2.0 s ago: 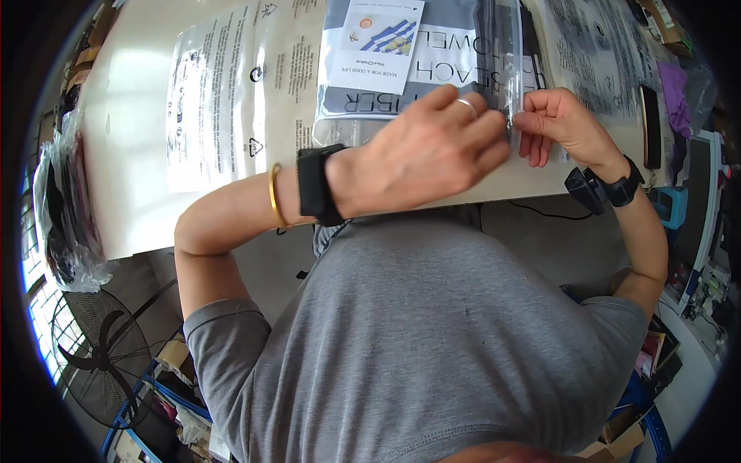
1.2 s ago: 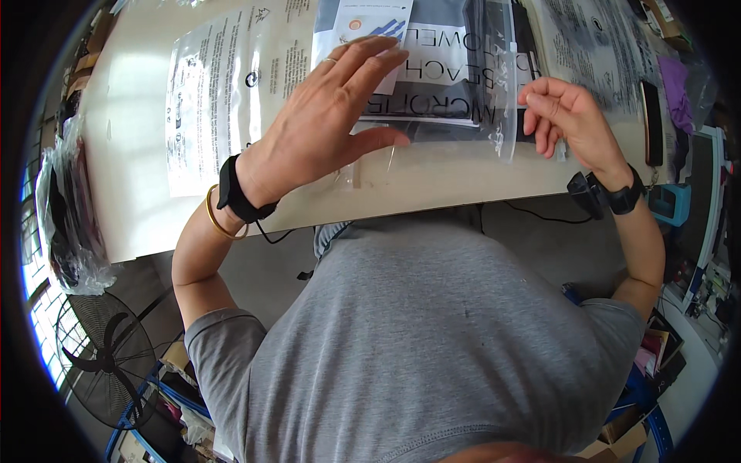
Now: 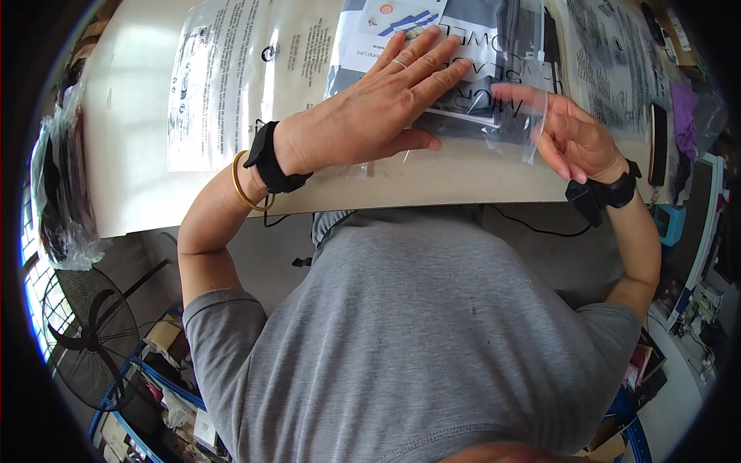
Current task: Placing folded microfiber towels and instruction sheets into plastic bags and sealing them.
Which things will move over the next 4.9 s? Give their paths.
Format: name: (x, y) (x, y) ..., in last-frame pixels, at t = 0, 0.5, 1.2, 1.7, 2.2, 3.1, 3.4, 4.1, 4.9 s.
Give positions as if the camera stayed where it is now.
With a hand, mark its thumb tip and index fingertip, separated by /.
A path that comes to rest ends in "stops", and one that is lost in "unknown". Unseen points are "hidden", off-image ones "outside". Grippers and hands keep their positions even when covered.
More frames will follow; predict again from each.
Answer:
blue-gray towel in clear zip bag: (438, 60) (438, 60) (442, 62) (448, 65) (450, 68) (451, 66) (451, 56) outside (488, 45)
right hand: (551, 108)/(495, 93) (536, 150)/(496, 113) (549, 132)/(522, 115) (550, 58)/(542, 73) (536, 98)/(535, 115) (525, 123)/(527, 137) (522, 122)/(523, 136) (603, 63)/(577, 69) (537, 91)/(522, 74)

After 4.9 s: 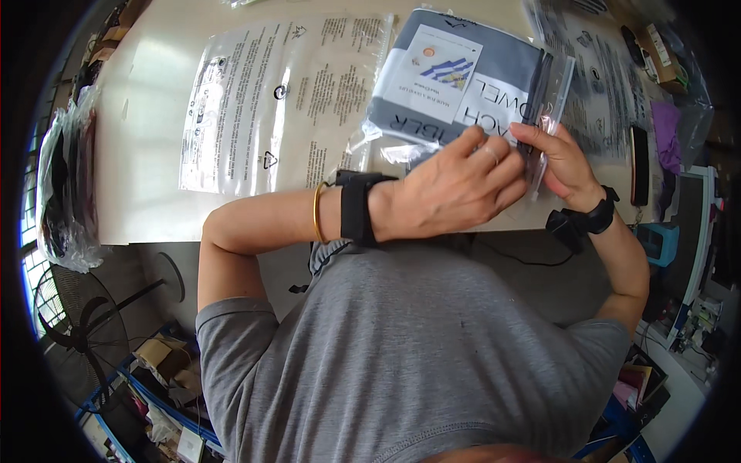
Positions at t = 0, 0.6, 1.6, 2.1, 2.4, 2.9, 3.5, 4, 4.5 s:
blue-gray towel in clear zip bag: (465, 90) (458, 13) (457, 16) outside stops
dark charcoal towel in clear zip bag: (477, 120) (476, 119) (595, 47) (522, 49) (519, 65) (522, 82) (477, 86) (450, 85) (464, 92)
left hand: (495, 193)/(504, 175) (411, 43)/(426, 35) (442, 83)/(461, 65) (437, 69)/(460, 41) (468, 83)/(499, 58) (453, 75)/(474, 46) (371, 203)/(374, 175) (405, 188)/(411, 198) (425, 183)/(427, 197)
right hand: (517, 127)/(504, 113) (546, 130)/(554, 131) (654, 92)/(644, 78) (567, 92)/(556, 77) (559, 106)/(548, 94) (559, 115)/(543, 116) (534, 136)/(520, 139) (492, 139)/(469, 152) (445, 174)/(433, 184)

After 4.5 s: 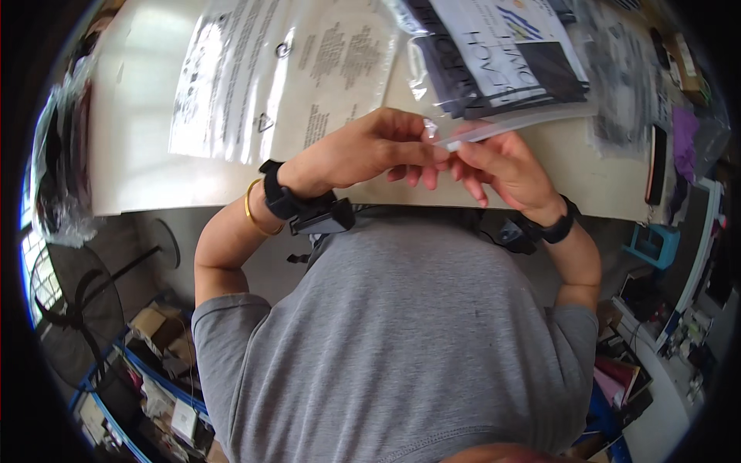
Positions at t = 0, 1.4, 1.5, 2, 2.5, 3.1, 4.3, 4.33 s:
dark charcoal towel in clear zip bag: (498, 56) (501, 43) (501, 41) (496, 41) (489, 38) (487, 41) (495, 74) (496, 75)
left hand: (441, 152)/(442, 167) (463, 124)/(482, 94) (466, 123)/(486, 95) (477, 113)/(487, 99) (467, 83)/(486, 70) (451, 69)/(480, 53) (589, 73)/(585, 63) (590, 73)/(586, 62)
right hand: (462, 144)/(448, 154) (584, 107)/(571, 115) (583, 108)/(568, 115) (579, 106)/(563, 111) (574, 105)/(563, 115) (578, 102)/(565, 117) (566, 99)/(554, 102) (559, 102)/(547, 105)

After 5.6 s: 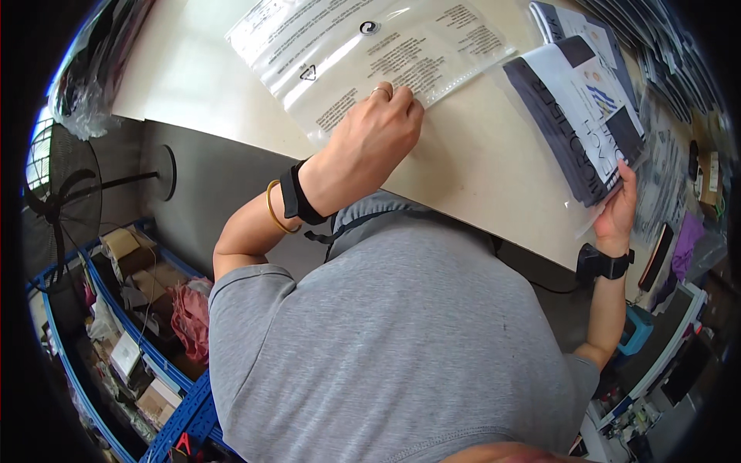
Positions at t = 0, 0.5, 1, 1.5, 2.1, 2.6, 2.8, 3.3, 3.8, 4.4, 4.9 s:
dark charcoal towel in clear zip bag: (575, 118) (584, 127) (500, 156) (500, 151) (506, 102) (490, 91) (498, 100) (456, 120) (452, 49) (399, 25) (377, 2)
large clear zip bag with printed warnings: (365, 41) (360, 33) (368, 34) (365, 21) (372, 34) (364, 60) (356, 56) (406, 41) (406, 35) (406, 32) (407, 26)
left hand: (396, 129)/(408, 113) (382, 109)/(384, 99) (391, 78)/(388, 74) (403, 67)/(399, 60) (395, 105)/(393, 96) (444, 140)/(452, 117) (454, 86)/(463, 60) (542, 73)/(559, 54) (506, 83)/(520, 57) (494, 97)/(515, 73) (479, 117)/(492, 86)
right hand: (620, 162)/(601, 140) (619, 168)/(601, 149) (566, 175)/(547, 157) (557, 163)/(534, 143) (559, 124)/(532, 115) (539, 116)/(520, 101) (530, 123)/(512, 109) (505, 122)/(489, 108) (502, 97)/(484, 85) (461, 102)/(449, 67) (458, 70)/(436, 52)

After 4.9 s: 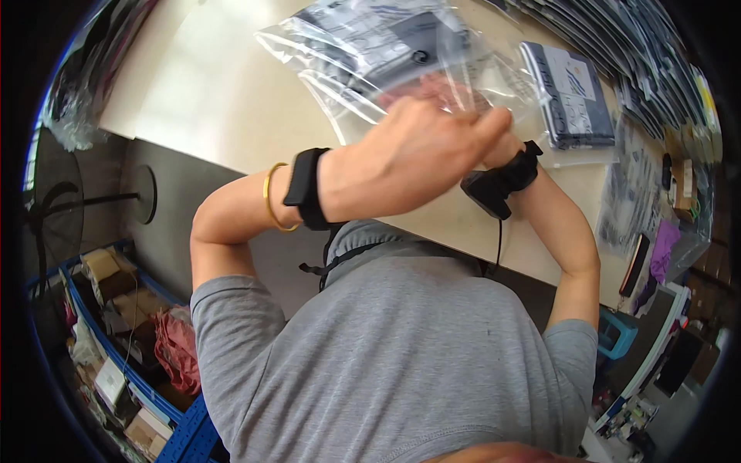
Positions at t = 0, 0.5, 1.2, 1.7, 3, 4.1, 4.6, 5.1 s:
blue-gray towel in clear zip bag: (567, 97) (567, 97) (567, 97) (567, 107) (562, 123) (568, 127) (567, 115) (585, 154)
left hand: (467, 155)/(479, 127) (369, 155)/(390, 116) (376, 158)/(398, 123) (391, 183)/(410, 149) (385, 191)/(411, 145) (378, 168)/(416, 139) (391, 155)/(415, 138) (404, 129)/(408, 116)
right hand: (446, 111)/(425, 92) (572, 176)/(558, 183) (572, 163)/(560, 171) (564, 170)/(554, 183) (582, 175)/(573, 178) (581, 176)/(570, 177) (597, 153)/(587, 143) (617, 209)/(603, 207)

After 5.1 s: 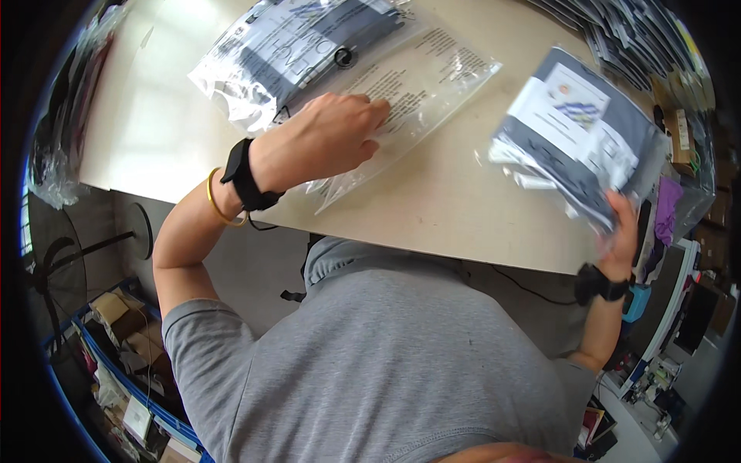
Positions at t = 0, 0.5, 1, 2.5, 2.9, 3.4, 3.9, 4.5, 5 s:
blue-gray towel in clear zip bag: (577, 133) (484, 193) (472, 138) (318, 74) (310, 74) (336, 56) (325, 94) (342, 70) (385, 47)
dark charcoal towel in clear zip bag: (303, 46) (296, 48) (298, 77) hidden hidden hidden hidden hidden hidden
large clear zip bag with printed warnings: (342, 75) (332, 71) (341, 86) (317, 94) (329, 103) (355, 89) (358, 104) (365, 91) (386, 63)
left hand: (363, 139)/(365, 124) (360, 94)/(356, 87) (381, 149)/(378, 137) (446, 186)/(439, 171) (395, 191)/(409, 132) (326, 109)/(346, 91) (350, 245)/(358, 227) (346, 235)/(352, 230) (292, 135)/(293, 126)
right hand: (618, 190)/(602, 188) (538, 226)/(522, 202) (537, 197)/(507, 183) (395, 143)/(365, 124) (428, 141)/(401, 126) (505, 122)/(477, 99) (493, 183)/(485, 182) (525, 81)/(522, 87) (488, 115)/(493, 127)

